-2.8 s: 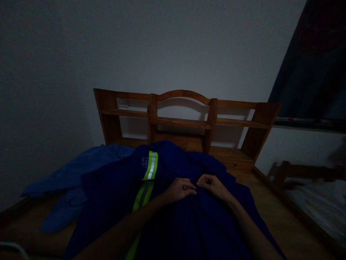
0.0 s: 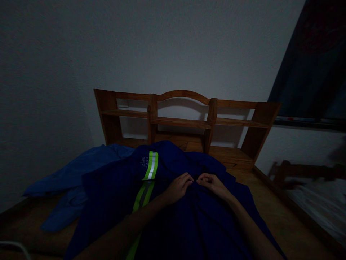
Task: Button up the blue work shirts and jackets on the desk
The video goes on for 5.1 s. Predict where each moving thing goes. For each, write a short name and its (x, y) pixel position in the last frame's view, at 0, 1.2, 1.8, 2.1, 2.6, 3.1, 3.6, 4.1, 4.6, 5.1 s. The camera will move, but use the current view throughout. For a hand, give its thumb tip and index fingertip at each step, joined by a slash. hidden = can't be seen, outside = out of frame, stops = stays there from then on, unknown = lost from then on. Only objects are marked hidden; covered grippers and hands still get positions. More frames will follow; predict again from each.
dark blue work shirt with reflective stripes: (173, 198) (170, 199) (170, 198) (170, 196) (167, 193) (168, 198) stops
left hand: (192, 182)/(195, 183) (187, 174)/(188, 175) (203, 204)/(206, 202) (203, 205)/(206, 202) (186, 179)/(189, 176) (190, 184)/(193, 181) (190, 180)/(192, 180) (190, 180)/(192, 181) (190, 180)/(193, 179) (191, 180)/(193, 176)
right hand: (199, 181)/(198, 183) (209, 201)/(209, 201) (207, 205)/(206, 201) (207, 204)/(205, 202) (192, 180)/(188, 179) (196, 178)/(192, 178) (195, 179)/(192, 179) (195, 177)/(193, 180) (195, 177)/(193, 179) (194, 176)/(192, 176)

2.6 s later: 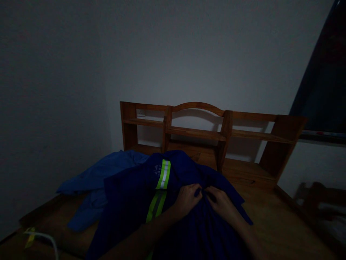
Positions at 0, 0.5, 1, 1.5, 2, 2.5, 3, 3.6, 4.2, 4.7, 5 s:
left hand: (200, 193)/(202, 190) (204, 199)/(206, 196) (204, 194)/(206, 195) (204, 195)/(206, 196) (204, 195)/(207, 194) (205, 194)/(207, 191) (205, 193)/(205, 195) (202, 188)/(203, 194) (197, 183)/(195, 190) (200, 186)/(201, 180) (208, 198)/(207, 186)
right hand: (206, 195)/(201, 193) (210, 193)/(205, 192) (209, 194)/(206, 194) (209, 192)/(207, 195) (210, 191)/(207, 194) (209, 191)/(206, 191) (209, 191)/(206, 194) (208, 192)/(205, 194) (213, 198)/(205, 185) (211, 189)/(209, 190) (209, 191)/(207, 190)

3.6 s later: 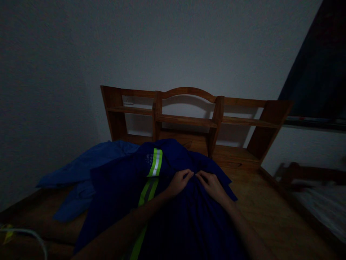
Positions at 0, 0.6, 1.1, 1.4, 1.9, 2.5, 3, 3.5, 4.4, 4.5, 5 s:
left hand: (193, 173)/(194, 178) (188, 168)/(186, 175) (191, 171)/(192, 165) (198, 181)/(197, 170) (197, 179)/(192, 179) (194, 178)/(196, 177) (194, 178)/(196, 177) (193, 178)/(196, 176) (194, 178)/(198, 175) (194, 178)/(197, 175) (196, 181)/(199, 176)
right hand: (198, 175)/(195, 178) (203, 181)/(196, 170) (201, 173)/(200, 174) (200, 175)/(198, 174) (203, 178)/(197, 175) (203, 177)/(198, 174) (203, 177)/(199, 175) (201, 176)/(198, 176) (201, 174)/(203, 174) (201, 174)/(203, 174) (200, 178)/(201, 172)

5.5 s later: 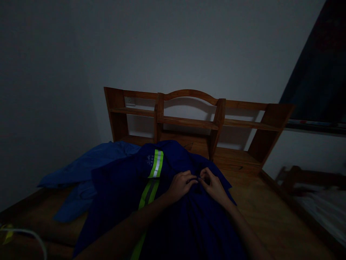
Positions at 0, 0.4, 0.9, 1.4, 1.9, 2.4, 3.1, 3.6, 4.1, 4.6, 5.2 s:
left hand: (198, 182)/(198, 179) (196, 180)/(196, 183) (198, 181)/(197, 178) (196, 182)/(197, 182) (195, 183)/(197, 182) (194, 182)/(197, 180) (195, 180)/(196, 179) (195, 181)/(197, 180) (196, 181)/(198, 177) (194, 179)/(196, 181) (193, 173)/(198, 168)

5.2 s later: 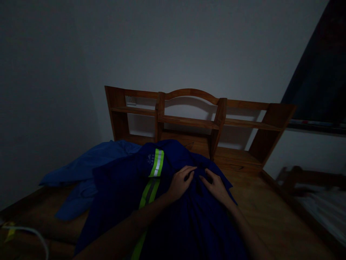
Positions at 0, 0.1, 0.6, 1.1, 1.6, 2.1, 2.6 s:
dark blue work shirt with reflective stripes: (174, 196) (174, 196) (174, 196) (174, 196) (174, 197) (173, 206) (175, 218)
left hand: (193, 172)/(199, 167) (193, 172)/(199, 167) (197, 178)/(198, 167) (200, 187)/(197, 172) (199, 186)/(197, 174) (190, 212)/(198, 184) (188, 220)/(196, 199)
right hand: (202, 176)/(201, 176) (202, 176)/(201, 176) (202, 177)/(202, 176) (202, 175)/(203, 178) (203, 175)/(204, 178) (206, 176)/(205, 177) (216, 173)/(208, 178)

